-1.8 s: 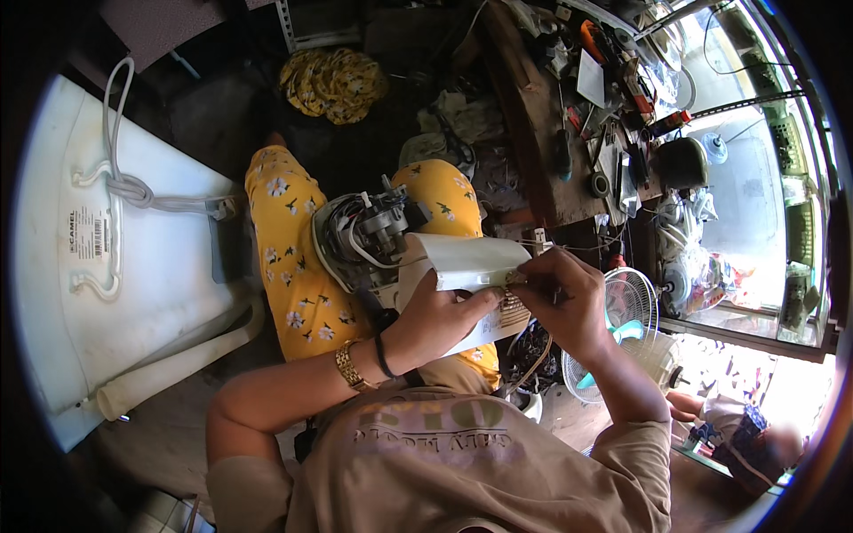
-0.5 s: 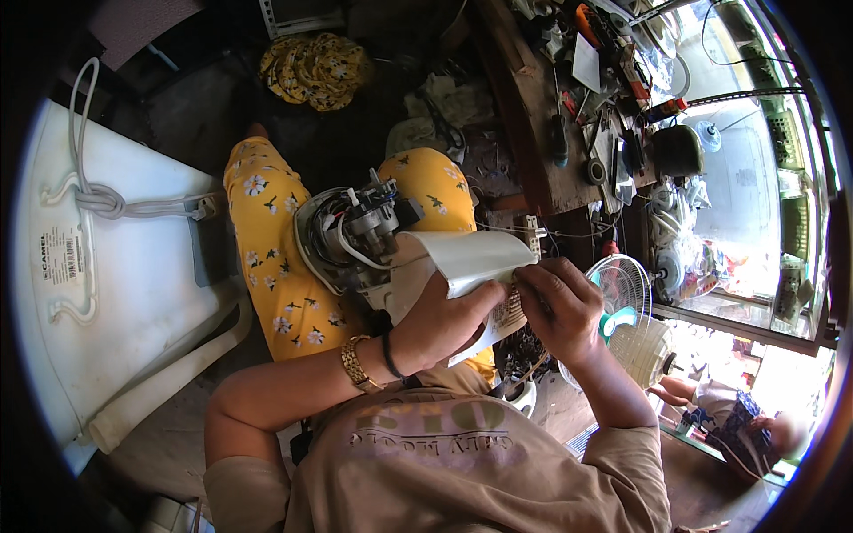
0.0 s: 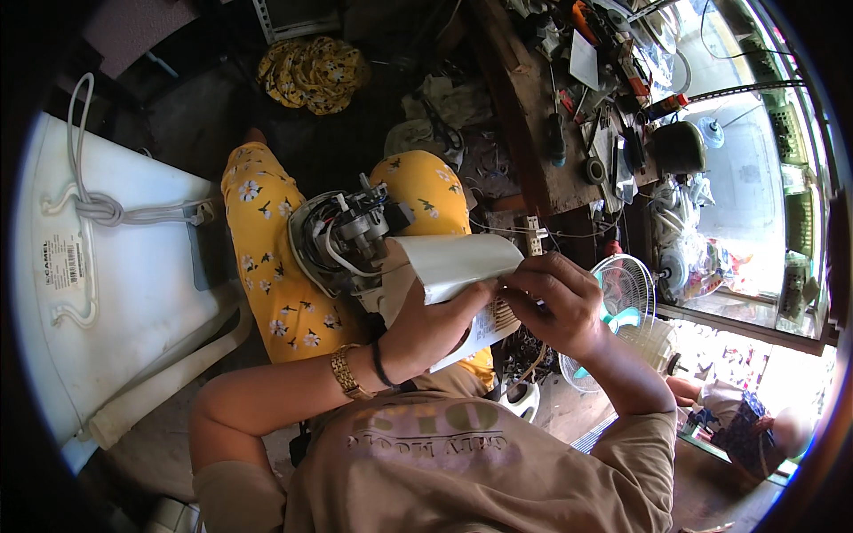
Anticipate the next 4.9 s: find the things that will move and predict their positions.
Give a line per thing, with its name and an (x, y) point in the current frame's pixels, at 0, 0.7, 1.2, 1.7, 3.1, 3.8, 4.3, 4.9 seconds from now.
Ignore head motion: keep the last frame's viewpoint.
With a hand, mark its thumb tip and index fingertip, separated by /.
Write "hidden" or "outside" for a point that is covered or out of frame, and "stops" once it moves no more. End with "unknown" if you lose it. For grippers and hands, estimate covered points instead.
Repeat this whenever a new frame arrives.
white plastic fan motor cover: (450, 277) (454, 280) (457, 284) (459, 281) (460, 285) (459, 296) (455, 296) (459, 291)
left hand: (489, 285)/(497, 268) (488, 297)/(496, 272) (454, 299)/(470, 281) (475, 272)/(495, 266) (509, 308)/(513, 283) (482, 312)/(480, 286) (467, 313)/(466, 287) (480, 308)/(479, 286)
right hand: (513, 294)/(513, 270) (510, 289)/(509, 269) (513, 277)/(518, 258) (511, 278)/(513, 260) (520, 294)/(530, 289) (568, 196)/(552, 192) (523, 236)/(518, 239) (489, 271)/(490, 269)

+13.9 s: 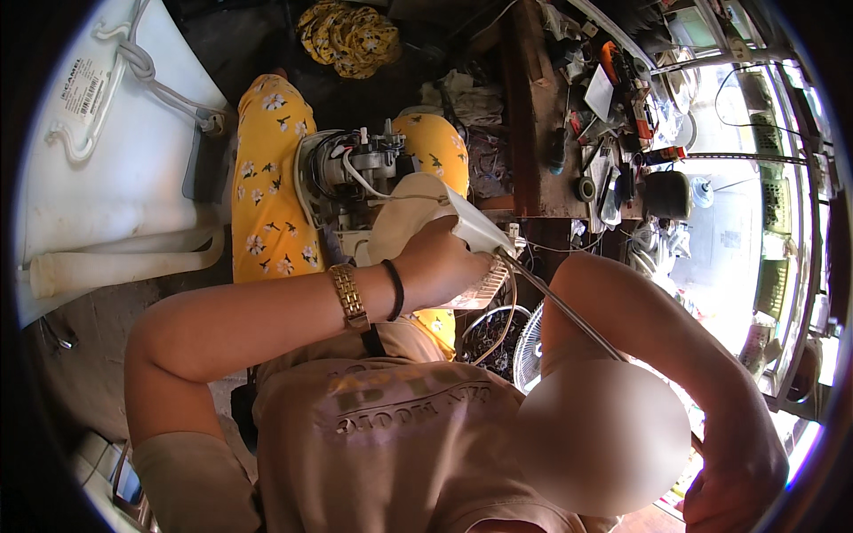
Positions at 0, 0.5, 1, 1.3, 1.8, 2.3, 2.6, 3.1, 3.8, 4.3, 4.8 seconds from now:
white plastic fan motor cover: (440, 233) (440, 232) (441, 230) (441, 227) (413, 279) (413, 290) (439, 270) (446, 252) (356, 303) (354, 285) (354, 285)
long metal screwdriver: hidden hidden (617, 334) (653, 324) (665, 293) (675, 264) (532, 216) hidden hidden hidden hidden
left hand: (480, 258)/(478, 243) (490, 259)/(463, 237) (495, 258)/(474, 240) (499, 255)/(487, 246) (432, 308)/(437, 278) (435, 299)/(433, 275) (449, 284)/(459, 267) (443, 294)/(453, 269) (328, 185)/(321, 160) (327, 180)/(326, 174) (332, 194)/(327, 186)

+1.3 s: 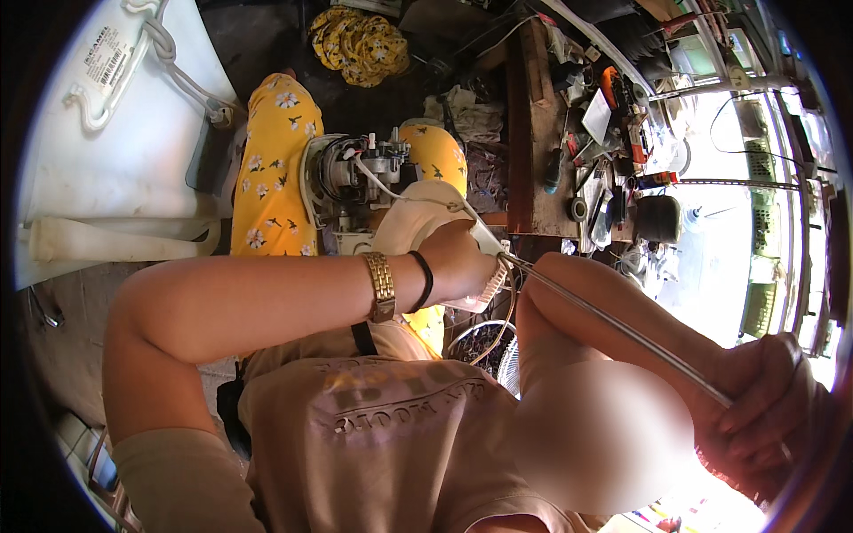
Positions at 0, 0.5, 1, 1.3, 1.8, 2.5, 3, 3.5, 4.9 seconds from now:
white plastic fan motor cover: (439, 237) (408, 286) (407, 297) (435, 278) (442, 262) (350, 305) (356, 278) stops
fan motor assembly with wires: (353, 172) (353, 172) (353, 172) (353, 172) (353, 172) (361, 178) (356, 190) (364, 184) (364, 181)
long metal screwdriver: (640, 340) (653, 311) (663, 284) (526, 233) hidden hidden hidden hidden hidden
left hand: (493, 266)/(482, 258) (427, 312)/(432, 285) (431, 303)/(428, 282) (446, 289)/(455, 275) (438, 300)/(449, 277) (332, 187)/(328, 161) (332, 181)/(331, 176) (336, 196)/(331, 187) (324, 181)/(319, 180)

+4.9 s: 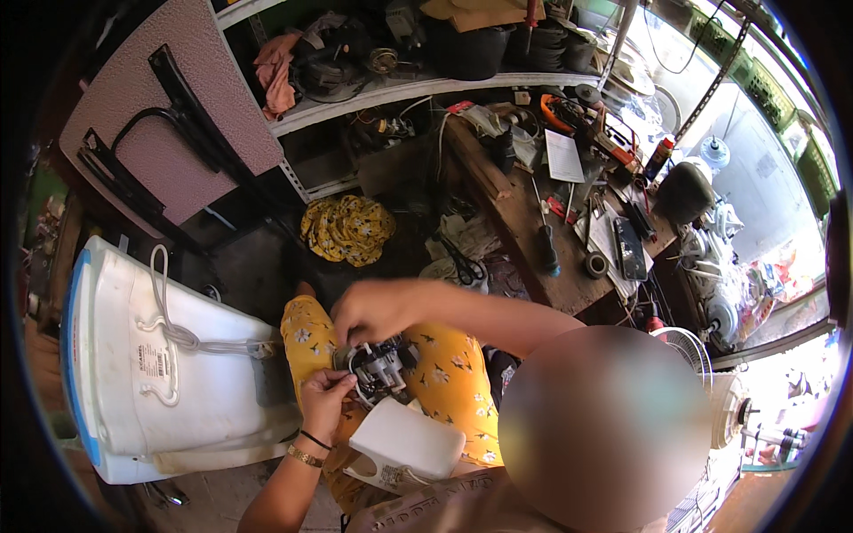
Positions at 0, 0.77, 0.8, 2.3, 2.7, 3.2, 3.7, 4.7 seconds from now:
fan motor assembly with wires: (376, 369) (375, 362) (376, 360) (385, 353) (391, 356) stops
white cable tie: hidden hidden hidden (448, 58) (449, 67) (410, 100) (344, 137) (362, 309)
clear cable tie packet with red header: (480, 117) (474, 120) (475, 120) (486, 90) (460, 120) (454, 130) (501, 130) (471, 138)
left hand: (351, 377)/(348, 378) (354, 379)/(346, 379) (355, 379)/(347, 378) (365, 365)/(358, 366) (348, 344)/(337, 337) (415, 103)/(426, 118) (308, 112)/(320, 143) (331, 360)/(332, 345)
right hand: (354, 345)/(347, 343) (499, 120)/(490, 116) (499, 119)/(488, 115) (445, 36)/(444, 40) (449, 37)/(450, 31) (431, 118)/(425, 93) (462, 127)/(457, 101) (397, 293)/(403, 288)

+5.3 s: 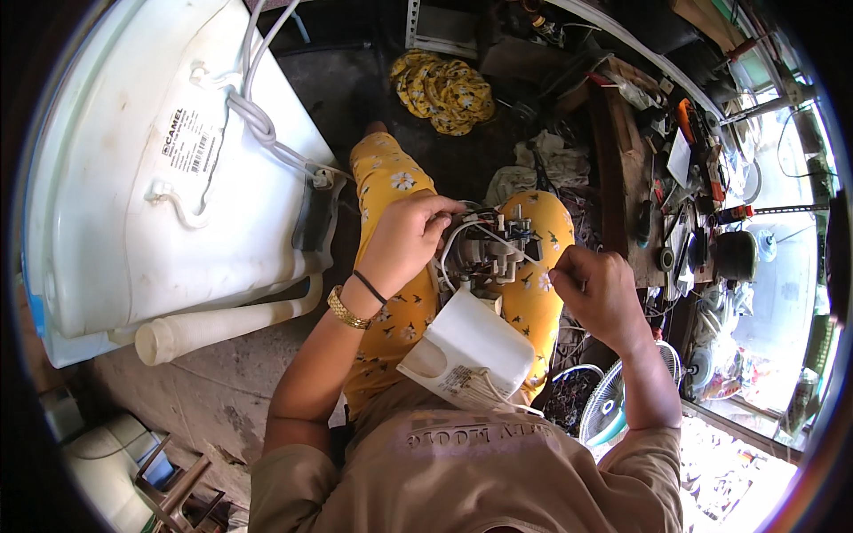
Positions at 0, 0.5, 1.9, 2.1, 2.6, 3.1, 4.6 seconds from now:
fan motor assembly with wires: (482, 248) (493, 247) (498, 248) (495, 246) (502, 246) (501, 253) (504, 256)
white cable tie: (513, 251) (518, 242) (496, 242) (486, 230) (468, 189) hidden hidden
left hand: (448, 220)/(459, 214) (449, 217)/(459, 209) (455, 225)/(461, 218) (466, 235)/(462, 223) (465, 274)/(469, 242) (454, 272)/(460, 239) (458, 279)/(468, 243)
right hand: (559, 275)/(568, 278) (561, 251)/(571, 253) (511, 256)/(520, 244) (508, 237)/(511, 231) (464, 165)/(467, 173) (432, 195)/(444, 199) (433, 206)/(438, 216)

